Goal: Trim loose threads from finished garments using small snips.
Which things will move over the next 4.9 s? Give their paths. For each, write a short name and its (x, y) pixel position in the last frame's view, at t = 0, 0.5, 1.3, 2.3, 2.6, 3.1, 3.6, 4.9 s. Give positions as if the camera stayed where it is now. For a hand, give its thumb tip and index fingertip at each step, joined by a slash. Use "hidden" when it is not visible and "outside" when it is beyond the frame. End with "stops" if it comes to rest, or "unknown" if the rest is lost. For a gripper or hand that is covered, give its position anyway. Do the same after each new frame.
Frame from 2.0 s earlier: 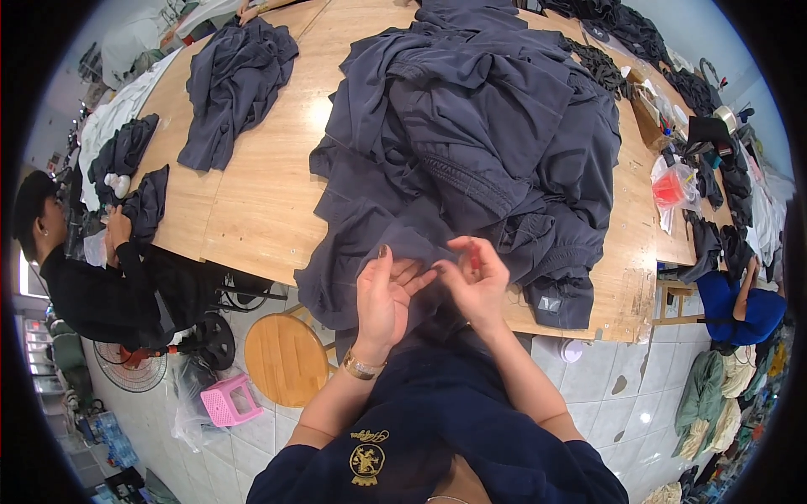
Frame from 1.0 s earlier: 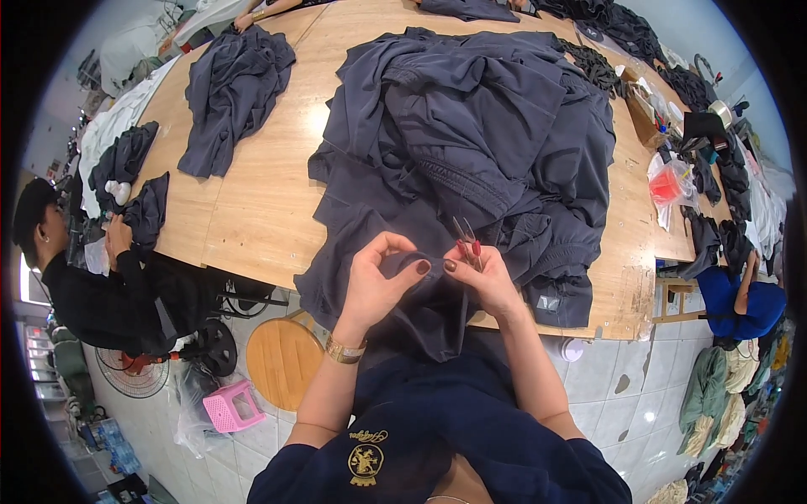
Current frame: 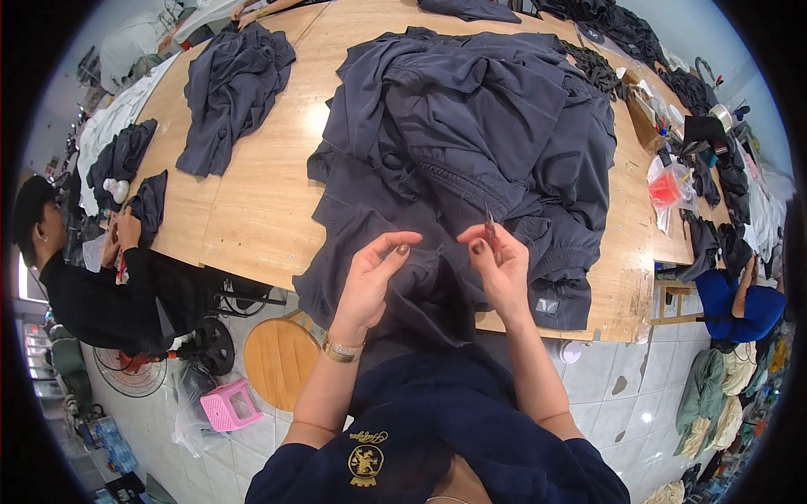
red-handled thread snips: (492, 234) (457, 269) (455, 268) (460, 246) (438, 267) (463, 250) (452, 266) (461, 243)
right hand: (468, 241)/(464, 247) (446, 281)/(472, 281) (445, 282)/(470, 277) (446, 264)/(465, 267) (429, 274)/(429, 252) (447, 254)/(452, 258) (441, 281)/(465, 271) (449, 256)/(458, 257)

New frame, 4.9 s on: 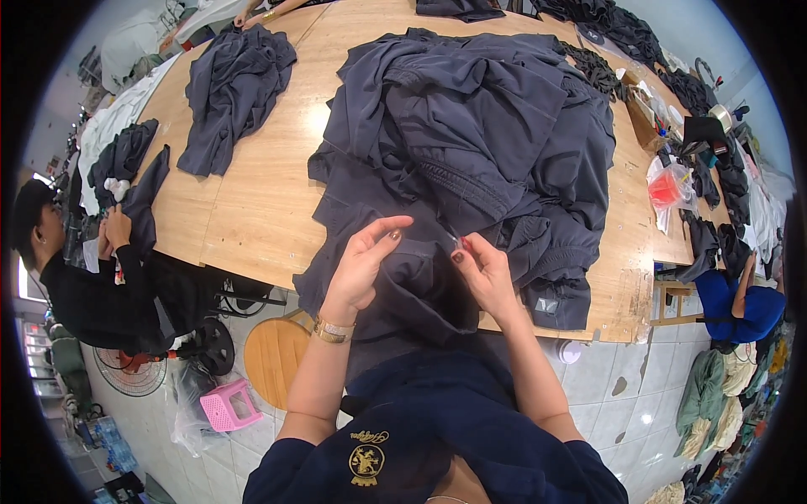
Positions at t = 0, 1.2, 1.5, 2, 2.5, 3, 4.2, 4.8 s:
red-handled thread snips: (459, 242) (445, 272) (448, 270) (454, 259) (458, 249) (573, 235) (558, 228) (530, 233)
dark grey shorts: (387, 275) (388, 274) (388, 274) (386, 274) (392, 275) (408, 275) (203, 29) (270, 57)
left hand: (398, 235)/(409, 223) (416, 249)/(418, 230) (417, 249)/(420, 229) (410, 240)/(417, 224) (415, 247)/(415, 213) (344, 253)/(319, 232) (176, 11)/(182, 26) (449, 184)/(464, 161)
right hand: (448, 255)/(456, 256) (433, 283)/(457, 276) (437, 281)/(458, 274) (435, 274)/(460, 267) (437, 258)/(446, 256) (556, 230)/(546, 232) (548, 227)/(537, 232) (518, 233)/(509, 238)

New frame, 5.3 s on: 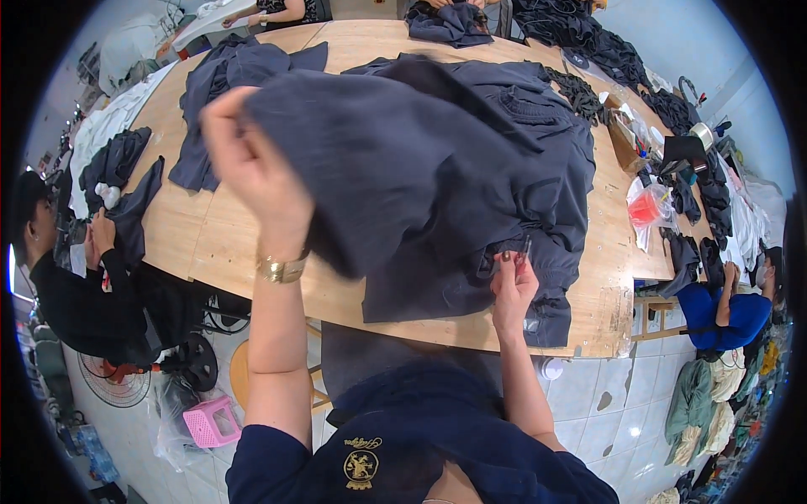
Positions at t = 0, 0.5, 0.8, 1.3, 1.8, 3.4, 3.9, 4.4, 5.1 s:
red-handled thread snips: (523, 255) (493, 260) (452, 266) (445, 307) (442, 296) (463, 269) (433, 261) (455, 269) (440, 280)
dark grey shorts: (385, 164) (352, 206) (365, 217) (368, 225) (371, 226) (368, 213) (373, 212) (381, 212) (371, 211)
left hand: (260, 103)/(260, 91) (378, 188)/(376, 179) (400, 261)/(391, 255) (395, 276)/(403, 277) (384, 280)/(407, 278) (386, 275)/(391, 264) (395, 281)/(396, 265) (383, 274)/(388, 262) (372, 271)/(382, 262)
right hand: (506, 254)/(496, 259) (452, 271)/(464, 253) (429, 270)/(436, 258) (434, 297)/(437, 284) (424, 291)/(424, 271) (438, 284)/(435, 288) (420, 273)/(423, 279) (435, 280)/(438, 286) (431, 291)/(439, 289)

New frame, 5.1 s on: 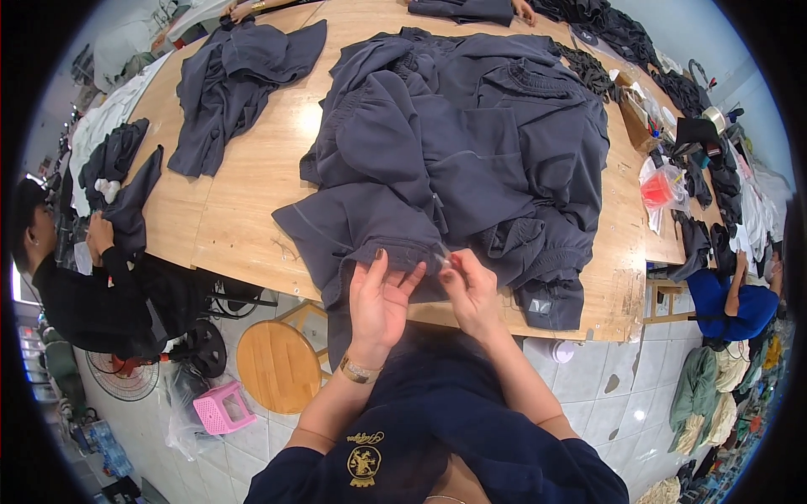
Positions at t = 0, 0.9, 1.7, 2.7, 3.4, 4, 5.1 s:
red-handled thread snips: (449, 260) (431, 263) (429, 264) (430, 262) (431, 261) (431, 257) (423, 265)
right hand: (440, 272)/(448, 270) (423, 276)/(444, 267) (420, 277)/(444, 270) (421, 274)/(447, 270) (424, 273)/(444, 265) (424, 268)/(443, 262) (413, 280)/(438, 272)

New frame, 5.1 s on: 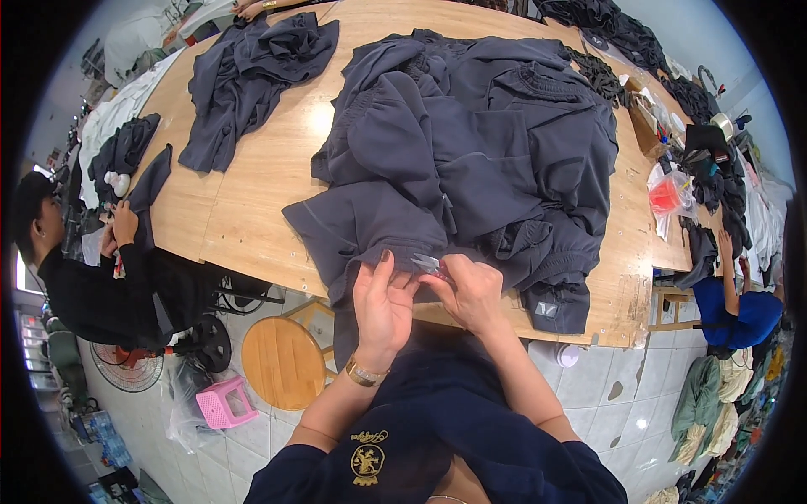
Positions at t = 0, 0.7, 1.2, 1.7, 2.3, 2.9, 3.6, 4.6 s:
red-handled thread snips: (431, 265) (438, 262) (429, 277) (429, 266) (441, 272) (431, 289) (426, 287) (429, 266)
right hand: (421, 279)/(446, 273) (422, 272)/(433, 274) (415, 297)/(435, 288) (417, 279)/(443, 276) (422, 276)/(434, 256) (432, 285)/(432, 255) (431, 283)/(435, 257) (424, 277)/(439, 270)

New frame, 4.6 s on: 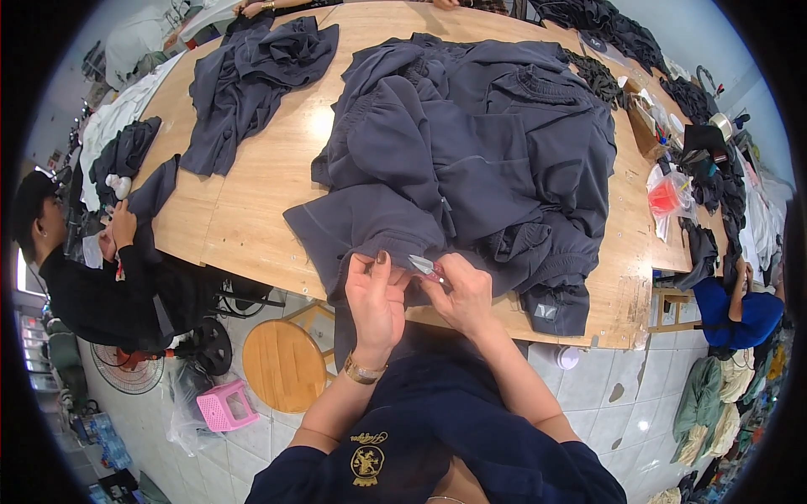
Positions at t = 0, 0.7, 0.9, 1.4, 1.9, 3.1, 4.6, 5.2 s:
red-handled thread snips: (429, 268) (431, 266) (433, 263) (430, 266) (454, 257) (428, 265) (479, 235) (449, 238)
left hand: (379, 256)/(383, 252) (377, 256)/(382, 251) (375, 255)/(380, 250) (375, 255)/(380, 252) (389, 255)/(398, 238) (393, 253)/(390, 247) (334, 232)/(358, 226) (389, 255)/(412, 247)
right hand: (423, 279)/(438, 272) (424, 276)/(441, 273) (424, 275)/(442, 273) (426, 275)/(442, 271) (431, 261)/(447, 247) (423, 281)/(449, 281) (453, 267)/(461, 253) (426, 254)/(444, 247)

